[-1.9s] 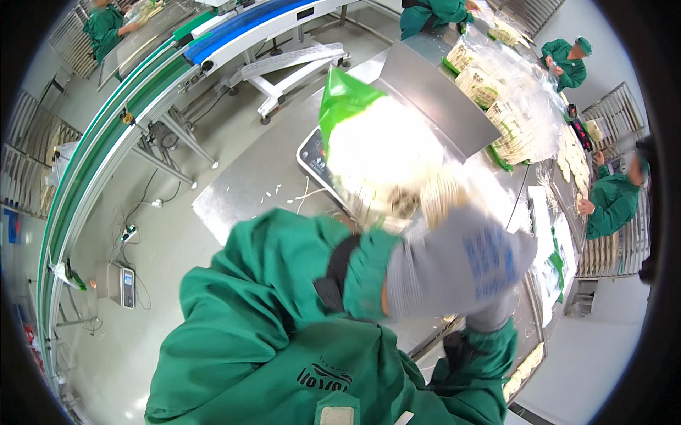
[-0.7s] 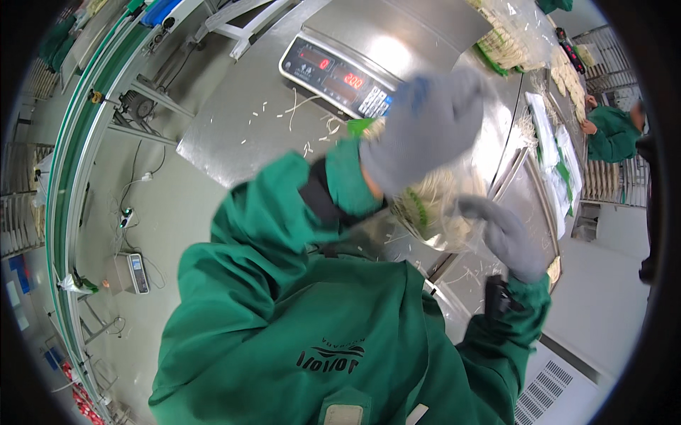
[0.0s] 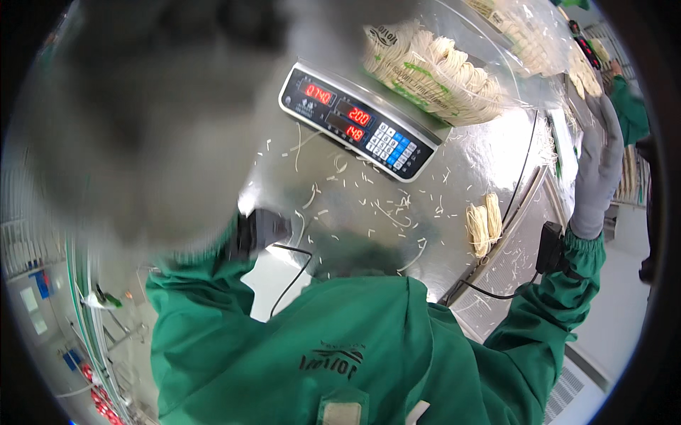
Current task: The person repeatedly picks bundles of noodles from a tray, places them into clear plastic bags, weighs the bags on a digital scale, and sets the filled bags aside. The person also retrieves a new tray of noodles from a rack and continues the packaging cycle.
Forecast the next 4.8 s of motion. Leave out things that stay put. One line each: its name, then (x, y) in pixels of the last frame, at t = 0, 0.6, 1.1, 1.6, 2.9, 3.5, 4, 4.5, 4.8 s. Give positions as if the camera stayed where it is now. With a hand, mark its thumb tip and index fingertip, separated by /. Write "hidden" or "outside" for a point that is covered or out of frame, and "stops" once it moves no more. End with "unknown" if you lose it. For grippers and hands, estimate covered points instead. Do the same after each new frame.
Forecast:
filled clear noodle bag with green base: (436, 72) (435, 64) (535, 168) (487, 51) stops
clear plastic bag with green base: hidden hidden hidden hidden (465, 215) (422, 232) (433, 240) (393, 225) (399, 235)
left hand: (170, 42)/outside outside (405, 218)/(430, 199) (426, 191)/(425, 169) (436, 232)/(442, 230) (389, 236)/(384, 229) (395, 243)/(400, 255) (357, 251)/(357, 262) (380, 264)/(383, 265)
right hand: (584, 127)/(596, 101) (531, 115)/(544, 89) (613, 143)/(598, 134) (546, 78)/(541, 73) (445, 290)/(450, 267) (397, 275)/(403, 243) (387, 281)/(390, 260) (375, 293)/(368, 268) (385, 280)/(381, 268)

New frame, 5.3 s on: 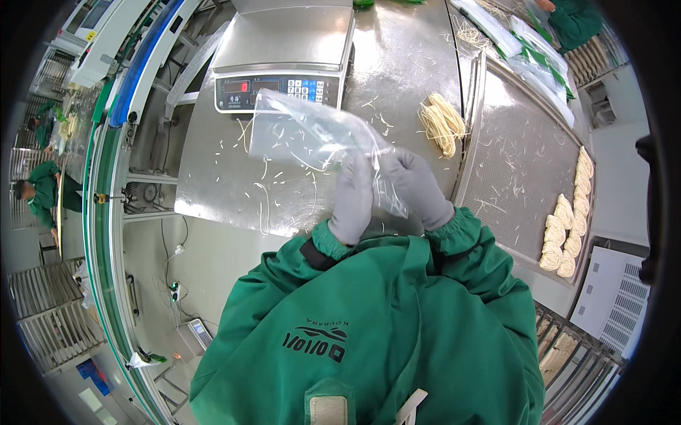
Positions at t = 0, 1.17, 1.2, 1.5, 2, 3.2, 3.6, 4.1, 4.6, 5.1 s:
clear plastic bag with green base: (325, 138) (405, 169) (408, 159) (442, 182) (483, 267) (576, 212) (573, 204) (572, 220) (547, 227) (560, 233)
bunch of pale noodle bundles: (555, 234) (555, 234) (555, 234) (555, 234) (559, 228) (587, 253) (550, 211) (551, 213) (514, 229) (526, 237)
bunch of pale noodle bundles: (583, 173) (583, 173) (583, 173) (583, 173) (583, 173) (583, 173) (583, 173) (583, 173) (573, 173) (566, 183)
left hand: (363, 159)/(375, 156) (358, 103)/(366, 57) (357, 103)/(364, 57) (386, 138)/(401, 111) (494, 218)/(501, 181) (588, 163)/(585, 156) (584, 232)/(592, 218) (568, 255)/(582, 240) (544, 261)/(554, 234) (570, 235)/(568, 224)
right hand: (382, 155)/(372, 164) (440, 195)/(432, 180) (448, 191)/(442, 169) (536, 187)/(528, 164) (567, 203)/(566, 197) (588, 262)/(582, 229) (552, 226)/(554, 203) (547, 221)/(540, 194) (576, 153)/(584, 145) (568, 177)/(571, 163)

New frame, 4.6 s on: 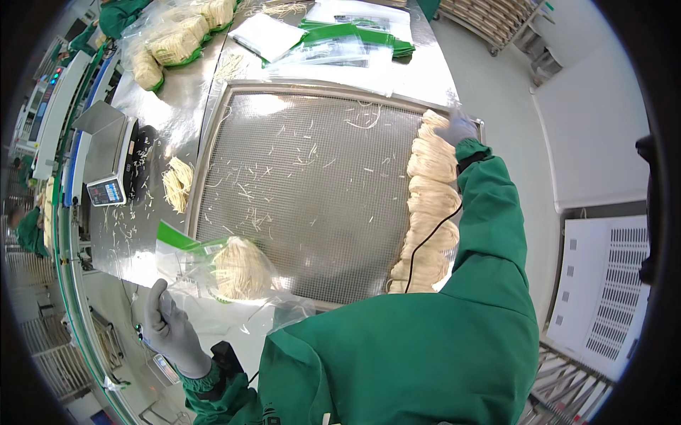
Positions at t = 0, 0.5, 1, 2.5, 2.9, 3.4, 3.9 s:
clear plastic bag with green base: (223, 271) (256, 276) (253, 269) (254, 292) (265, 280) (262, 277) (275, 273)
bunch of pale noodle bundles: (240, 269) (269, 273) (270, 268) (225, 313) (252, 287) (253, 288) hidden
bunch of pale noodle bundles: (433, 154) (421, 173) (427, 208) (263, 296) (276, 285) (278, 288) (278, 276)
bunch of pale noodle bundles: (426, 244) (426, 244) (426, 244) (420, 263) (415, 276) (411, 295) (369, 276)
left hand: (173, 308)/(159, 283) (176, 285)/(172, 273) (174, 249)/(171, 237) (194, 278)/(191, 265) (200, 263)/(201, 246) (195, 241)/(192, 224) (257, 238)/(254, 225)
right hand: (431, 125)/(449, 107) (420, 163)/(431, 141) (432, 213)/(438, 184) (419, 236)/(432, 201) (418, 269)/(426, 245) (417, 311)/(423, 274) (366, 305)/(362, 259)

